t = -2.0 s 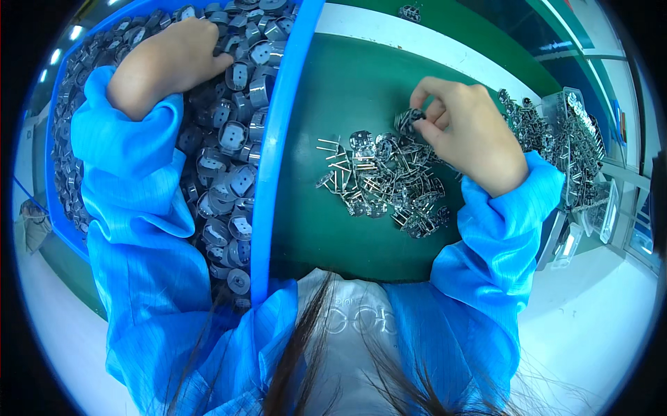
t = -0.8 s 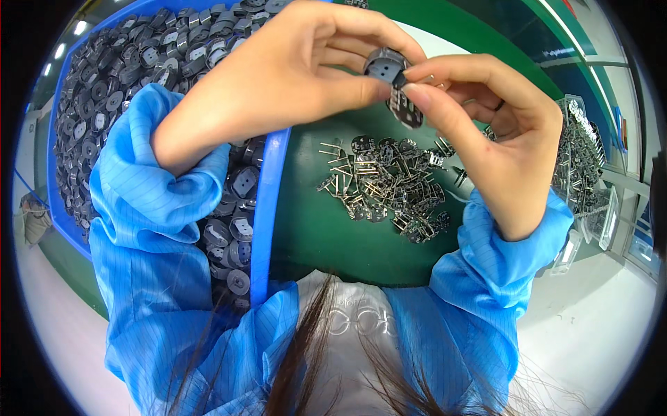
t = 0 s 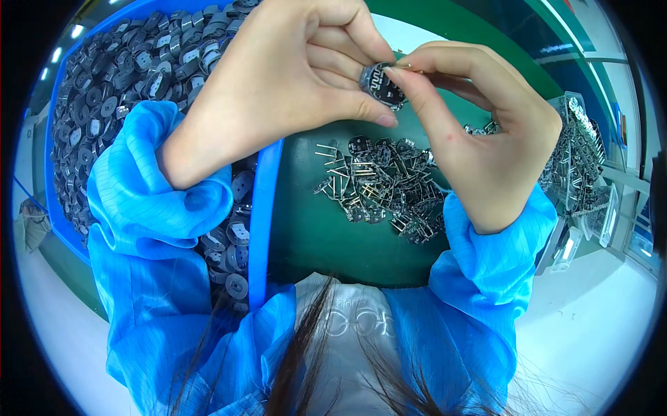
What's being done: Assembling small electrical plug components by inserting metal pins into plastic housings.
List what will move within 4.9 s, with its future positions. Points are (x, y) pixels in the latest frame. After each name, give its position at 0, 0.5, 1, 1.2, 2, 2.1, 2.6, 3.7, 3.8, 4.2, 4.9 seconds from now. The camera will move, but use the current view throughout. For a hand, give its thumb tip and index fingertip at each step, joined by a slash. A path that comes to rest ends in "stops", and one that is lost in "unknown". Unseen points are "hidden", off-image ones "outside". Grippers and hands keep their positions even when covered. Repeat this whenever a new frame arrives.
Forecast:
gray round plastic housing: (377, 82) (370, 86) (389, 66) (388, 70) (380, 71) (380, 71) (378, 85) (413, 11) (415, 8) (418, 15) (418, 15)
round circuit board with metal pins: (389, 87) (384, 91) (402, 71) (399, 75) (391, 77) (390, 77) (386, 91) (413, 11) (415, 8) (418, 15) (418, 15)
round circuit board with metal pins: (400, 102) (400, 102) (400, 102) (400, 102) (400, 102) (400, 102) (400, 102) (400, 102) (400, 102) (400, 102) (379, 123)
left hand: (371, 111)/(372, 63) (369, 110)/(368, 68) (384, 102)/(396, 58) (395, 96)/(400, 47) (366, 94)/(376, 51) (361, 95)/(373, 51) (363, 105)/(376, 64) outside (254, 1)/outside (203, 73)/(213, 52) (204, 72)/(224, 39)
right hand: (412, 74)/(420, 57) (401, 84)/(407, 66) (420, 63)/(426, 45) (418, 65)/(420, 46) (416, 59)/(418, 41) (419, 57)/(418, 43) (416, 76)/(416, 63) (406, 7)/outside (433, 14)/(429, 4) (428, 46)/(440, 33) (397, 113)/(379, 99)

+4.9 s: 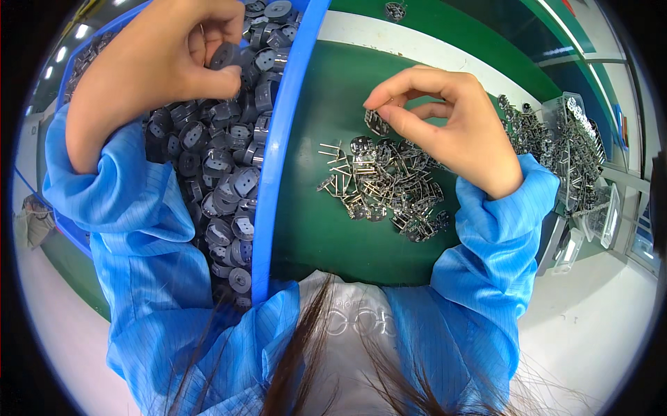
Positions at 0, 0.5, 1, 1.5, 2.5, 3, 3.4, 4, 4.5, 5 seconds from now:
gray round plastic housing: (225, 57) (370, 68) (332, 84) (366, 69) (376, 71) (378, 76) (381, 85) (372, 54) (385, 46) (389, 72)
round circuit board with metal pins: (376, 122) (404, 90) (356, 121) (391, 79) (391, 77) (388, 79) (384, 87) (376, 65) (386, 49) (391, 77)
left hand: (207, 74)/(227, 42) (374, 104)/(361, 57) (365, 112)/(369, 79) (376, 103)/(402, 49) (374, 94)/(390, 56) (356, 100)/(371, 64) (353, 94)/(373, 56) (359, 72)/(374, 35) (367, 74)/(385, 22) (368, 78)/(379, 46)
right hand: (394, 112)/(376, 99) (413, 86)/(413, 44) (378, 102)/(371, 77) (403, 64)/(409, 39) (404, 70)/(411, 51) (401, 66)/(406, 49) (403, 61)/(391, 29) (378, 73)/(372, 27) (389, 54)/(382, 30) (387, 74)/(379, 54)

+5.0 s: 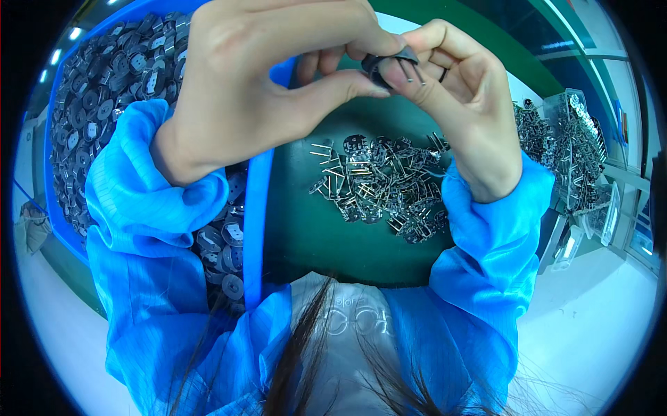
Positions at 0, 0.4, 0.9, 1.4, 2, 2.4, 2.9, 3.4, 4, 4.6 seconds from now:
gray round plastic housing: (390, 66) (420, 40) (450, 18) (450, 18) hidden hidden hidden hidden hidden hidden
round circuit board with metal pins: (392, 71) (422, 43) (450, 18) (450, 18) hidden hidden hidden hidden hidden hidden
gray round plastic housing: hidden hidden hidden hidden (216, 40) (214, 26) (331, 55) (370, 67) (365, 69) (363, 103)
round circuit board with metal pins: hidden hidden hidden (422, 119) (404, 71) (408, 66) (396, 38) (418, 52) (390, 62) (399, 70)
left hand: (368, 72)/(380, 38) (215, 7)/outside (187, 49)/(168, 9) (216, 65)/(208, 54) (258, 50)/(242, 38) (260, 47)/(236, 46) (357, 85)/(358, 80) (386, 81)/(394, 71) (365, 103)/(377, 56) (367, 59)/(376, 34)
right hand: (389, 68)/(380, 46) (444, 10)/(443, 8) (471, 65)/(477, 52) (425, 129)/(422, 119) (401, 79)/(413, 72) (402, 74)/(420, 68) (416, 58)/(410, 36) (427, 56)/(419, 33) (413, 64)/(414, 35) (415, 51)/(415, 21)

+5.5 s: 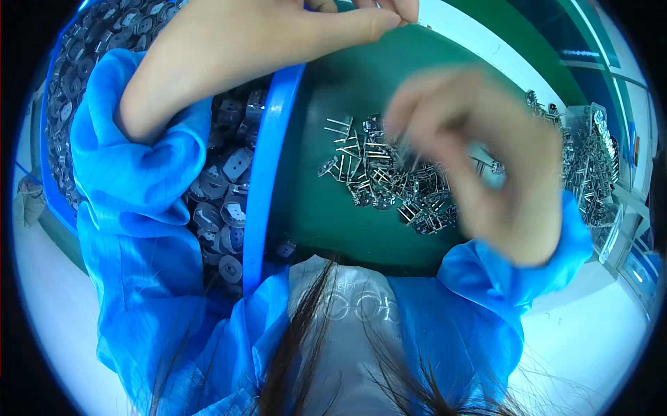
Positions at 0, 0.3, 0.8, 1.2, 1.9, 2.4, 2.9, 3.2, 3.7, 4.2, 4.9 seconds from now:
gray round plastic housing: (286, 249) (280, 253) (334, 118) (351, 104) (406, 63) (403, 29) (418, 64) (419, 71) (428, 49) (419, 8) outside
round circuit board with metal pins: hidden hidden hidden (415, 128) (431, 79) (452, 42) (429, 69) (430, 77) (423, 54) (418, 20) outside
left hand: (386, 26)/(398, 22) (377, 21)/(387, 14) (360, 94)/(388, 50) (320, 119)/(372, 61) (439, 106)/(446, 41) (423, 79)/(434, 32) (404, 86)/(424, 45) (400, 93)/(413, 52) (397, 65)/(411, 29) (400, 33)/outside (206, 26)/(200, 1)
right hand: (422, 148)/(403, 136) (307, 285)/(280, 272) (366, 174)/(323, 141) (421, 131)/(419, 110) (450, 73)/(457, 41) (460, 35)/(468, 17) (441, 57)/(447, 34) (443, 67)/(447, 45) (430, 51)/(445, 3) (421, 20)/outside (410, 21)/(420, 7)

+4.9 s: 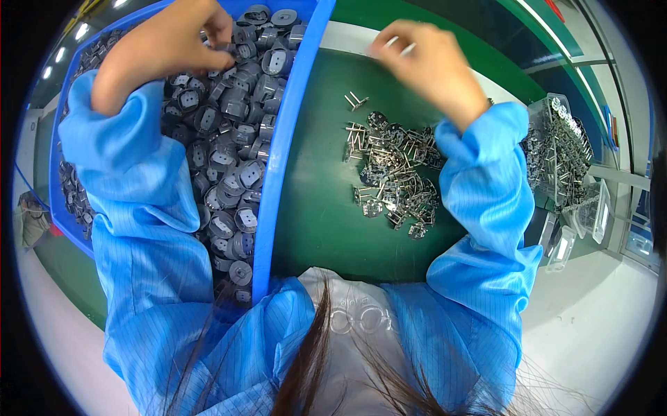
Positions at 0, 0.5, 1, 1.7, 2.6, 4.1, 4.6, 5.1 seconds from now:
round circuit board with metal pins: (386, 36) (395, 24) (395, 24) hidden hidden hidden hidden hidden
gray round plastic housing: hidden (367, 67) (377, 80) (380, 65) (414, 27) hidden hidden hidden
round circuit board with metal pins: (356, 102) (391, 89) (388, 83) (384, 74) (414, 27) hidden hidden hidden
gray round plastic housing: hidden hidden hidden hidden hidden (370, 65) (379, 80) (379, 88)
left hand: (216, 69)/(210, 47) (374, 76)/(387, 57) (373, 104)/(369, 68) (365, 83)/(368, 52) (220, 48)/(215, 30) (364, 93)/(388, 56) (372, 103)/(389, 66) (368, 110)/(379, 74)
right hand: (376, 58)/(383, 45) (391, 82)/(392, 75) (396, 71)/(404, 58) (388, 73)/(381, 41) (392, 81)/(393, 72) (400, 82)/(389, 55) (403, 75)/(414, 33) (407, 85)/(411, 37)

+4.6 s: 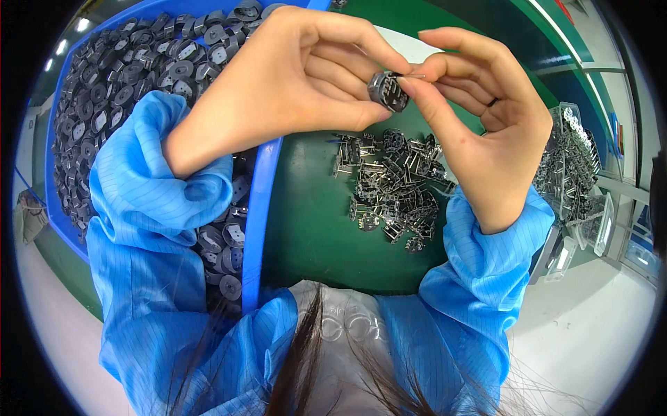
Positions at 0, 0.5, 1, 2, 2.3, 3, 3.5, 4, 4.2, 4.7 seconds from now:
gray round plastic housing: (384, 88) (383, 96) (378, 96) (378, 81) (378, 82) (372, 86) (384, 76) (366, 60) (403, 37) (438, 29)
round circuit board with metal pins: (395, 94) (395, 104) (390, 102) (393, 85) (392, 86) (382, 89) (385, 81) (369, 63) (403, 39) (438, 29)
left hand: (375, 115)/(396, 72) (370, 121)/(384, 80) (365, 123)/(377, 84) (360, 110)/(371, 68) (359, 111)/(371, 68) (358, 109)/(364, 73) (360, 83)/(381, 57) (358, 66)/(358, 27) (337, 20)/outside (220, 49)/(221, 26)
right hand: (411, 84)/(426, 36) (415, 95)/(422, 41) (405, 90)/(416, 42) (403, 74)/(406, 56) (402, 72)/(406, 57) (392, 71)/(390, 60) (387, 87)/(389, 23) (375, 73)/(369, 33) (410, 26)/(410, 16) (415, 80)/(417, 57)

